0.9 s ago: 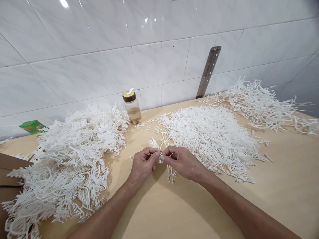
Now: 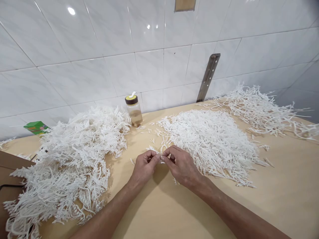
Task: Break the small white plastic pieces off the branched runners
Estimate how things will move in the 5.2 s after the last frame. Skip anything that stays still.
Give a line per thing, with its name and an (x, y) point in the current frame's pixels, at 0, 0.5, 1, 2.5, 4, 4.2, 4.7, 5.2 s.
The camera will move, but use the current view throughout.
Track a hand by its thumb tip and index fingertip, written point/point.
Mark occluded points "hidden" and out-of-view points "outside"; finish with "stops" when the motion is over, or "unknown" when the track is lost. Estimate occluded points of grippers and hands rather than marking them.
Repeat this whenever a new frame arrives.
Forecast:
white branched plastic runner: (162, 157) (162, 158) (165, 158) (166, 156) (160, 159) (160, 159) (159, 159) (154, 154)
left hand: (162, 154)/(159, 161) (161, 155)/(157, 163) (161, 156)/(159, 163) (155, 149)/(153, 158) (159, 151)/(156, 158) (159, 152)/(156, 157) (159, 154)/(153, 153) (152, 152)/(148, 152)
right hand: (165, 156)/(164, 160) (164, 158)/(163, 161) (166, 153)/(166, 155) (174, 142)/(173, 147) (163, 162)/(159, 164) (163, 159)/(161, 164) (161, 163)/(160, 168) (155, 171)/(154, 175)

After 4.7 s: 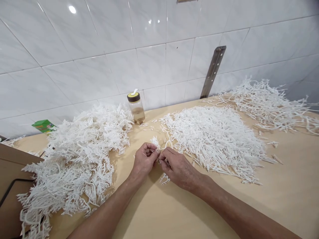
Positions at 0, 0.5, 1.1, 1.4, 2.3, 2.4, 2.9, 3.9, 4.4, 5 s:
white branched plastic runner: (161, 155) (157, 151) (161, 153) (164, 153) (170, 163) (170, 163) (170, 164) (171, 165) (169, 164) (167, 165)
left hand: (161, 151)/(156, 150) (154, 148)/(150, 149) (149, 146)/(147, 144) (151, 146)/(151, 144) (163, 153)/(161, 150) (163, 153)/(162, 151) (165, 153)/(163, 154) (165, 155)/(164, 152) (162, 156)/(160, 155) (162, 157)/(158, 158)
right hand: (164, 159)/(163, 165) (158, 167)/(157, 171) (194, 132)/(196, 134) (193, 132)/(194, 131) (170, 146)/(172, 151) (170, 145)/(172, 151) (168, 149)/(170, 154) (169, 149)/(169, 153) (169, 148)/(169, 150) (165, 155)/(165, 158)

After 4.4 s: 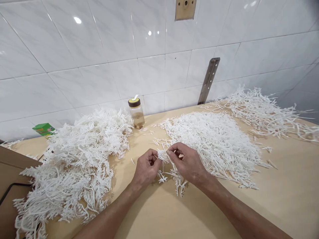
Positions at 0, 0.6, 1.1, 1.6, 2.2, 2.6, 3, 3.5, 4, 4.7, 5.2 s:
white branched plastic runner: (168, 168) (167, 169) (167, 170) (170, 168) (164, 166) (172, 168) (174, 172) (170, 172) (165, 174) (161, 171) (161, 172)
left hand: (162, 160)/(160, 160) (162, 161)/(158, 162) (166, 157)/(161, 157) (164, 157)/(159, 160) (161, 153)/(156, 157) (164, 157)/(160, 160) (169, 162)/(164, 164) (163, 158)/(160, 159) (160, 155)/(158, 158) (160, 153)/(156, 155) (160, 151)/(157, 155)
right hand: (169, 152)/(169, 155) (165, 160)/(164, 162) (168, 156)/(167, 160) (167, 154)/(169, 157) (162, 162)/(162, 165) (173, 149)/(171, 150) (169, 154)/(166, 151) (165, 160)/(164, 157) (160, 163)/(162, 155) (161, 161)/(162, 161) (161, 157)/(164, 161)

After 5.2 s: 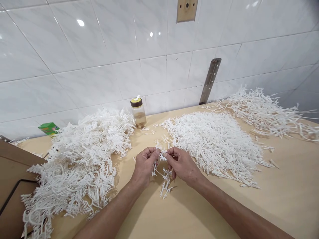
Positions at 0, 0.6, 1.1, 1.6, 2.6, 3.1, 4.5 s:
left hand: (162, 150)/(159, 154) (159, 150)/(157, 153) (160, 150)/(158, 155) (159, 150)/(158, 154) (166, 160)/(168, 161) (167, 160)/(168, 161) (164, 157)/(165, 160)
right hand: (162, 155)/(166, 159) (162, 154)/(163, 163) (159, 159)/(164, 164) (159, 165)/(162, 168) (171, 152)/(169, 151) (172, 154)/(170, 158) (168, 155)/(167, 158)

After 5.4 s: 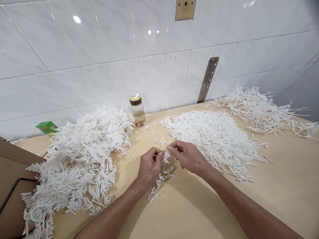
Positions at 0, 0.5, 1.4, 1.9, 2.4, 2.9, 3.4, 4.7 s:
white branched plastic runner: (163, 171) (164, 171) (163, 172) (161, 171) (164, 169) (164, 169) (164, 166) (163, 164)
right hand: (171, 147)/(170, 151) (169, 153)/(167, 157) (167, 152)/(167, 157) (169, 150)/(168, 154) (171, 153)/(168, 157) (169, 151)/(169, 156) (169, 149)/(168, 150) (181, 141)/(182, 143)

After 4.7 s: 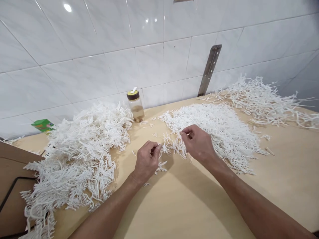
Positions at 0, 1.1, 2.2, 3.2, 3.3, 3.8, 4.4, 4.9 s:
left hand: (161, 148)/(161, 154) (160, 148)/(161, 151) (161, 148)/(162, 148) (158, 143)/(157, 151) (159, 144)/(158, 151) (162, 147)/(160, 155) (164, 148)/(157, 158) (157, 142)/(154, 151)
right hand: (180, 136)/(181, 137) (166, 148)/(165, 151) (166, 147)/(167, 151) (162, 150)/(163, 147) (162, 149)/(164, 145) (166, 144)/(165, 147) (167, 145)/(167, 150) (179, 135)/(180, 136)

